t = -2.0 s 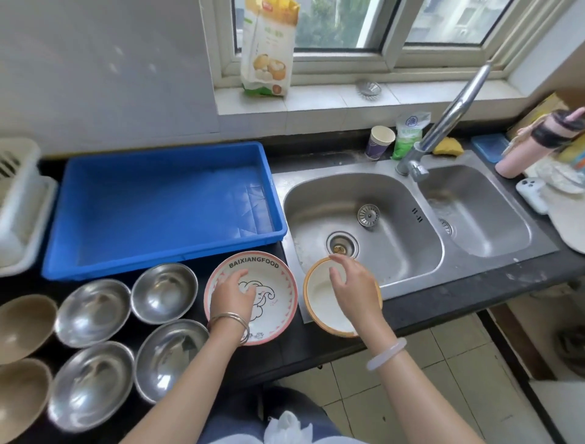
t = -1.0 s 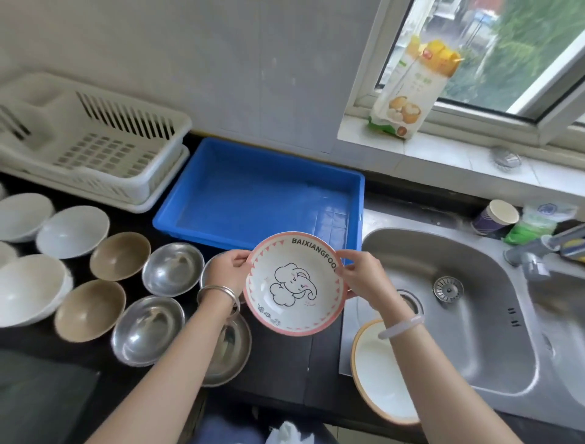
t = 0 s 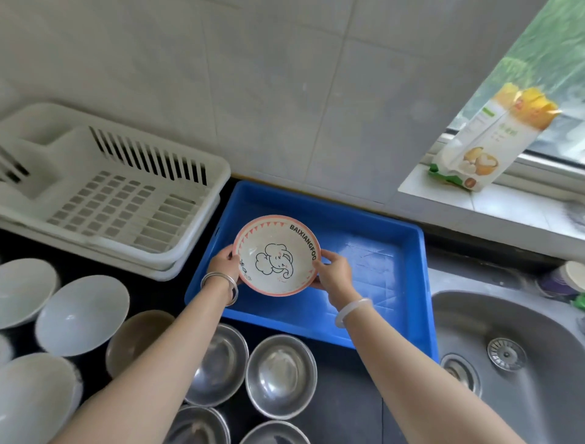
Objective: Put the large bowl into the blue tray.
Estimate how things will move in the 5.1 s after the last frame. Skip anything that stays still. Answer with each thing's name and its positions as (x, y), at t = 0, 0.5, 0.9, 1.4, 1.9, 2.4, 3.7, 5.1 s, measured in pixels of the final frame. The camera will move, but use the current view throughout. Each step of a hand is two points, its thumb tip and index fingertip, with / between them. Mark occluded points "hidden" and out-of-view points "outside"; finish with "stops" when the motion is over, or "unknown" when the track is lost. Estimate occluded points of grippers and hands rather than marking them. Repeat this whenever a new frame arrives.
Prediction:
pink-rimmed elephant bowl: (277, 255) (274, 255) (268, 235) (268, 230) (269, 237) stops
orange-rimmed bowl: outside outside outside outside outside outside (315, 264) (269, 223)
left hand: (237, 257)/(248, 246) (246, 271)/(245, 258) (241, 253)/(241, 248) (240, 247)/(242, 242) (305, 292)/(304, 291) outside/(445, 435) (278, 265)/(275, 262) (236, 230)/(236, 223)
right hand: (315, 263)/(316, 252) (306, 273)/(305, 263) (298, 254)/(300, 246) (299, 247)/(298, 242) (355, 282)/(343, 282) outside (360, 265)/(354, 265) (307, 223)/(307, 222)

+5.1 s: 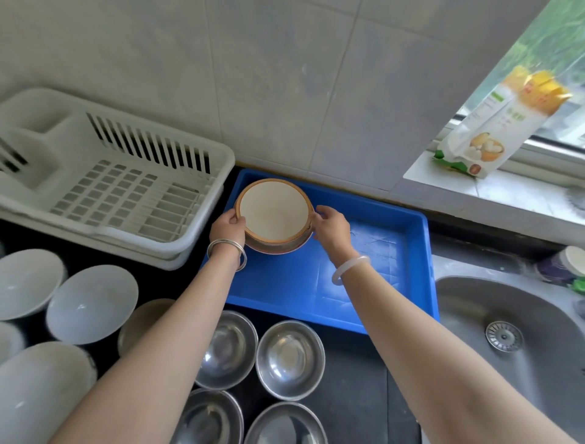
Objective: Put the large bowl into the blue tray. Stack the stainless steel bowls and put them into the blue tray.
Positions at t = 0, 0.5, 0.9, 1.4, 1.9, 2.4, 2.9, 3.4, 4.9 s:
stainless steel bowl: (290, 360) (290, 360) (291, 361) (321, 368) (338, 393) (331, 393) (332, 387) (368, 285) (344, 223)
stainless steel bowl: (285, 428) (285, 428) outside (300, 433) (316, 384) (320, 388) (326, 386) (360, 284) (342, 228)
left hand: (242, 219)/(241, 211) (253, 364)/(252, 355) (262, 416)/(268, 392) (278, 406)/(276, 395) (285, 378)/(284, 361) (294, 393)/(291, 369) (297, 386)/(296, 361) (333, 283)/(333, 271) (323, 228)/(323, 229)
right hand: (313, 211)/(312, 210) (330, 317)/(324, 320) (319, 360)/(313, 357) (353, 366)/(344, 374) (369, 386)/(366, 394) (361, 390)/(366, 390) (359, 388)/(358, 378) (395, 284)/(392, 279) (366, 221)/(362, 224)

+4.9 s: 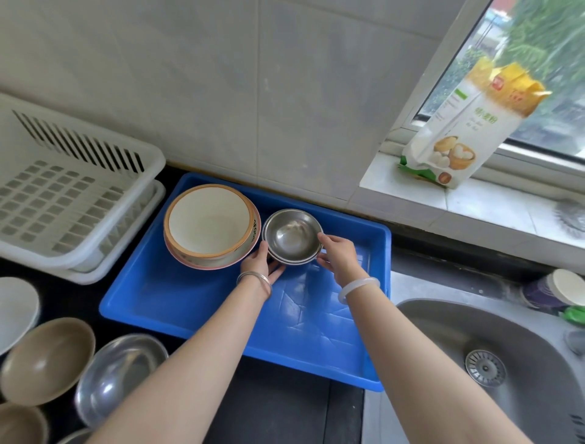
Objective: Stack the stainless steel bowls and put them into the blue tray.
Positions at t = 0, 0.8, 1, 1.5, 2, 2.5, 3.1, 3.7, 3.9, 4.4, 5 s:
stainless steel bowl: (121, 379) (121, 379) (121, 379) (129, 384) outside outside (195, 356) (299, 234) (296, 230) stops
stainless steel bowl: (77, 438) (77, 438) (77, 438) outside outside (156, 433) (237, 322) (299, 237) (297, 235) stops
left hand: (268, 241)/(272, 241) (143, 407)/(146, 382) outside outside outside outside (149, 372)/(150, 368) (272, 240)/(274, 233) (271, 241)/(278, 236) (271, 244)/(274, 246) (270, 247)/(267, 239)
right hand: (320, 233)/(319, 236) (210, 363)/(201, 366) (169, 379)/(186, 353) (173, 386)/(158, 383) (177, 429)/(169, 441) (170, 426)/(181, 398) (237, 344)/(228, 341) (326, 243)/(319, 241) (324, 239)/(317, 242) (323, 239)/(318, 247) (327, 237)/(321, 248)

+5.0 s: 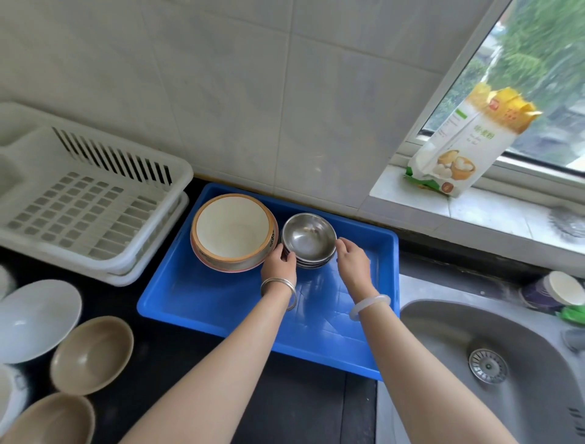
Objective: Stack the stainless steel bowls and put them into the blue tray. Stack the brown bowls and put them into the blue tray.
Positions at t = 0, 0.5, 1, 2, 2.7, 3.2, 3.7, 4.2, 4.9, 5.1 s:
brown bowl: (91, 355) (91, 355) (94, 354) (48, 441) (77, 414) (274, 312) (355, 293) (358, 270) (362, 254) (363, 254)
brown bowl: (50, 421) (50, 421) (50, 421) (65, 436) (92, 408) hidden hidden hidden hidden hidden
left hand: (290, 251)/(285, 244) (183, 347)/(183, 323) outside outside outside/(35, 424) (239, 315)/(247, 307) (333, 294)/(339, 290) (339, 274)/(345, 270) (348, 263)/(351, 257) (345, 268)/(339, 262)
right hand: (341, 242)/(335, 252) (242, 312)/(240, 325) (124, 355)/(134, 347) (86, 411)/(84, 410) (108, 393)/(109, 382) (302, 324)/(292, 322) (364, 316)/(357, 312) (365, 291)/(359, 284) (373, 273)/(368, 268) (374, 275)/(366, 273)

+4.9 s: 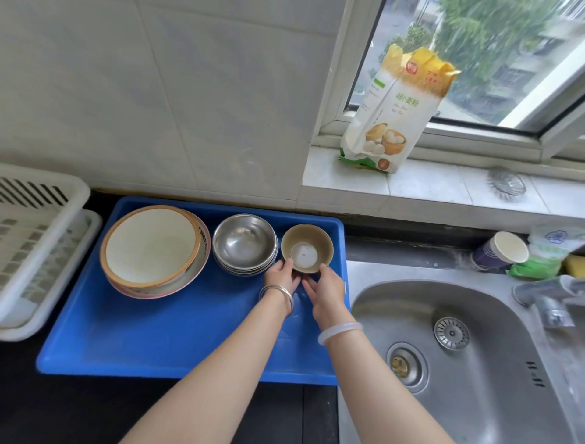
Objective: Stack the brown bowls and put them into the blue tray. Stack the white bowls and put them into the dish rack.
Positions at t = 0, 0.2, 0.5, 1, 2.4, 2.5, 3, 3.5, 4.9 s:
left hand: (292, 261)/(296, 254) (289, 268)/(285, 261) (253, 307)/(251, 293) outside outside outside outside outside outside
right hand: (320, 268)/(314, 263) (320, 270)/(314, 268) (299, 299)/(292, 297) (33, 407)/(32, 412) outside outside outside outside outside

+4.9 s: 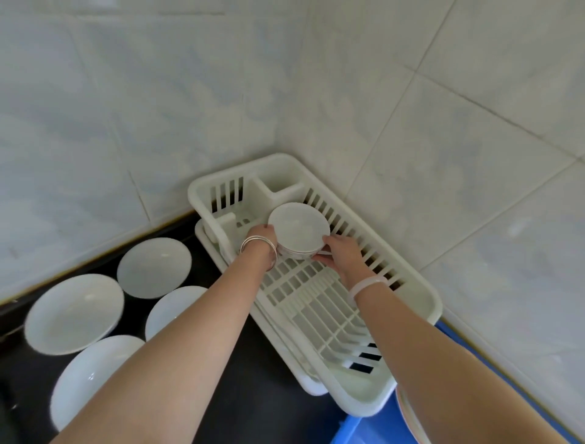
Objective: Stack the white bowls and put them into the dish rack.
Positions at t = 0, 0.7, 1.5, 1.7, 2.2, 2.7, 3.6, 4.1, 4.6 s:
white bowl: (174, 311) (174, 311) (174, 311) (188, 322) (167, 330) (104, 384) (126, 374) (310, 275) (357, 281)
white bowl: (94, 380) (94, 380) (94, 380) (112, 382) (115, 381) (107, 393) (131, 382) (309, 282) (353, 288)
left hand: (271, 227)/(275, 230) (265, 231)/(276, 237) (78, 429)/(55, 392) (75, 426)/(62, 390) (69, 428)/(71, 390) (47, 417)/(67, 407) (76, 407)/(77, 368) (269, 286)/(271, 255) (331, 288)/(334, 271)
right hand: (323, 239)/(320, 239) (340, 237)/(328, 236) (210, 351)/(234, 332) (208, 345)/(212, 342) (202, 348)/(194, 343) (146, 378)/(142, 379) (163, 385)/(160, 351) (353, 246)/(344, 280) (385, 251)/(372, 276)

